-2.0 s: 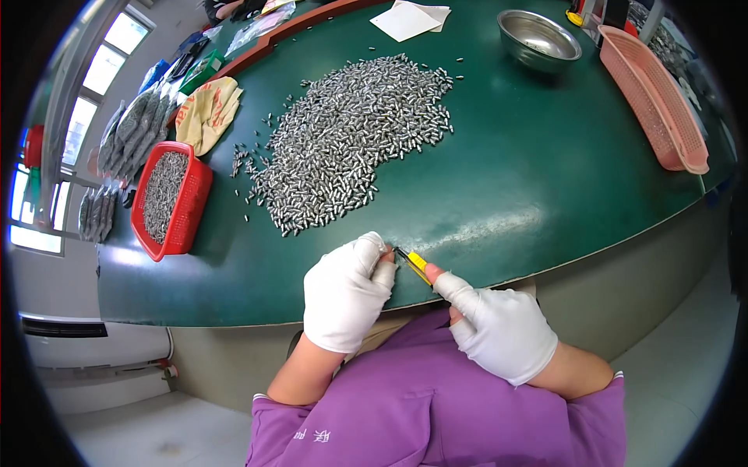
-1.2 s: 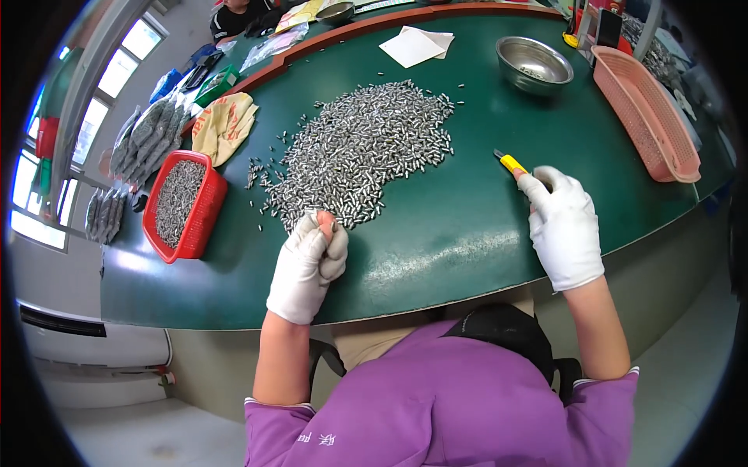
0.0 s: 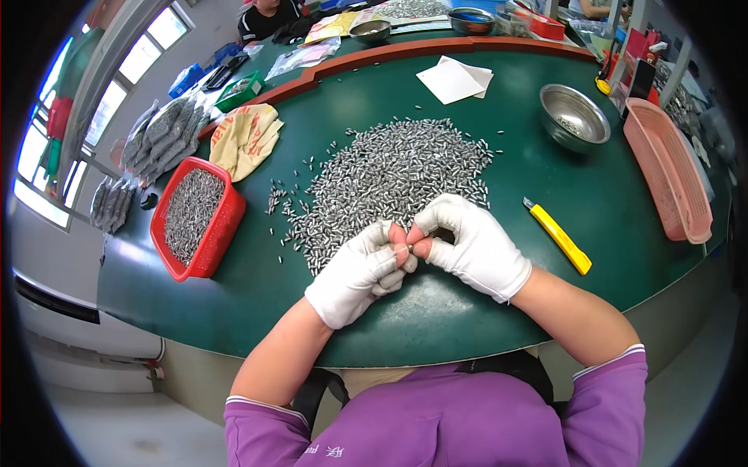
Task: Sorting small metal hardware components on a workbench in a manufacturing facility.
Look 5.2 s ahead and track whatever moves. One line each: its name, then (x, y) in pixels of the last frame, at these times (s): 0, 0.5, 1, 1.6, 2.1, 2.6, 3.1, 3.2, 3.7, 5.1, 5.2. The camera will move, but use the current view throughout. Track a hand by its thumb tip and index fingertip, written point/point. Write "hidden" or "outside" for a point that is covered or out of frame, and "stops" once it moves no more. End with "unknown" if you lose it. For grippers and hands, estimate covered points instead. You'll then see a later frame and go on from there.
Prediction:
left hand: (404, 247)/(404, 242) (402, 244)/(409, 245) (397, 234)/(410, 242) (392, 228)/(397, 235) (398, 229)/(402, 236) (393, 225)/(403, 232) (388, 227)/(402, 230) (382, 224)/(397, 228) (376, 230)/(382, 220) (386, 233)/(402, 237) (387, 234)/(402, 238)
right hand: (416, 251)/(416, 238) (417, 243)/(414, 229) (419, 245)/(415, 233) (409, 257)/(419, 239) (427, 225)/(433, 219) (467, 178)/(452, 133) (420, 242)/(410, 227) (427, 231)/(420, 219) (422, 250)/(424, 239) (414, 248)/(408, 232) (415, 248)/(408, 232)

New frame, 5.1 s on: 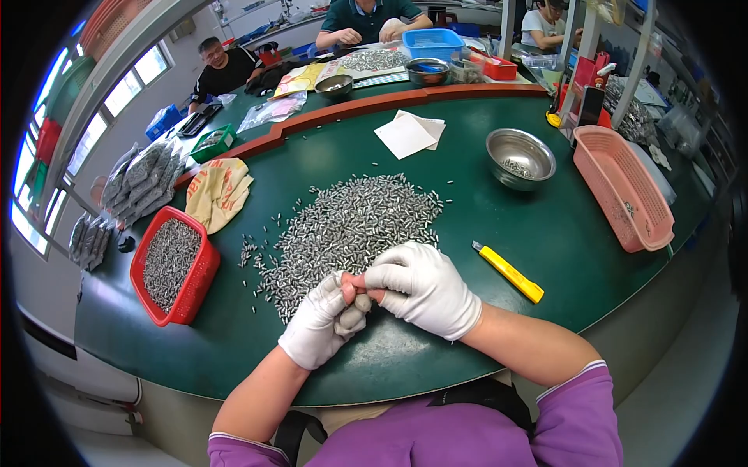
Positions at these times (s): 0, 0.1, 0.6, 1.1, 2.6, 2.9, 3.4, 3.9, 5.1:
yellow utility knife: (510, 272) (510, 272) (510, 272) (510, 272) (511, 259) (445, 386) (402, 369) (402, 371) (479, 277)
left hand: (346, 284)/(361, 287) (347, 285)/(361, 287) (347, 284)/(357, 291) (346, 284)/(355, 292) (373, 351)/(370, 347) (370, 354)/(368, 352) (371, 361)/(367, 360) (371, 364)/(370, 363) (318, 322)/(325, 330)
right hand: (372, 296)/(366, 282) (373, 296)/(366, 282) (374, 296)/(367, 284) (374, 296)/(366, 284) (517, 276)/(523, 265) (456, 399)/(451, 355) (431, 403)/(411, 363) (432, 402)/(410, 363) (374, 309)/(378, 297)

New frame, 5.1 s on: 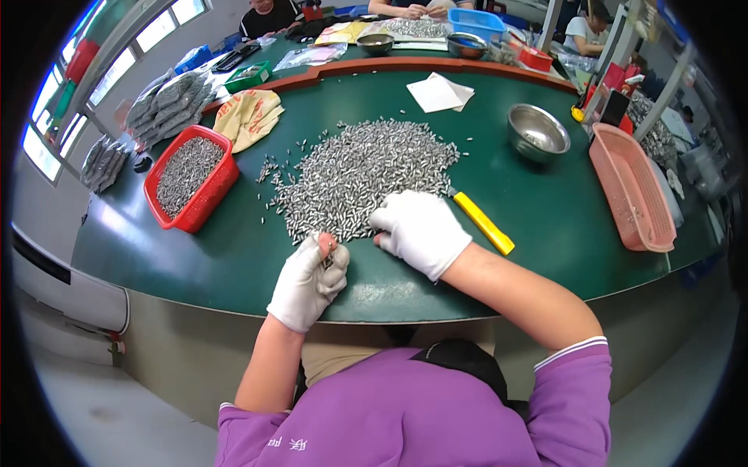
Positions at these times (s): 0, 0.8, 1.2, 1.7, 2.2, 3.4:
left hand: (323, 236)/(328, 246) (361, 246)/(362, 241) (355, 241)/(356, 241) (347, 236)/(351, 238) (346, 236)/(348, 240) (341, 229)/(349, 238)
right hand: (377, 239)/(383, 228) (367, 243)/(367, 234) (367, 243)/(363, 232) (365, 244)/(360, 233) (366, 244)/(361, 232) (375, 233)/(373, 223)

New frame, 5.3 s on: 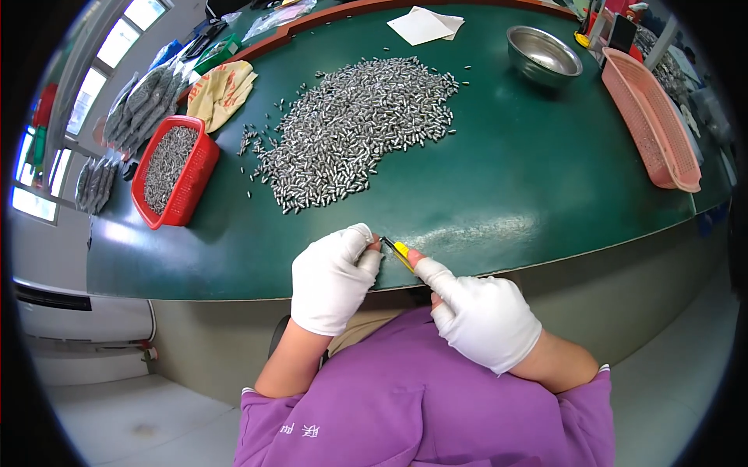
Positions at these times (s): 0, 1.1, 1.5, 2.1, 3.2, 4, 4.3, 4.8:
yellow utility knife: (407, 258) (450, 205) (487, 183) (535, 155) stops
left hand: (372, 246)/(370, 245) (361, 240)/(358, 239) (306, 194)/(318, 209) (322, 199)/(327, 199) (342, 190)/(345, 192) (341, 194)/(345, 194) stops
right hand: (446, 296)/(418, 251) (494, 253)/(467, 203) (482, 173)/(473, 153) (378, 181)/(380, 173) (363, 201)/(352, 186) stops

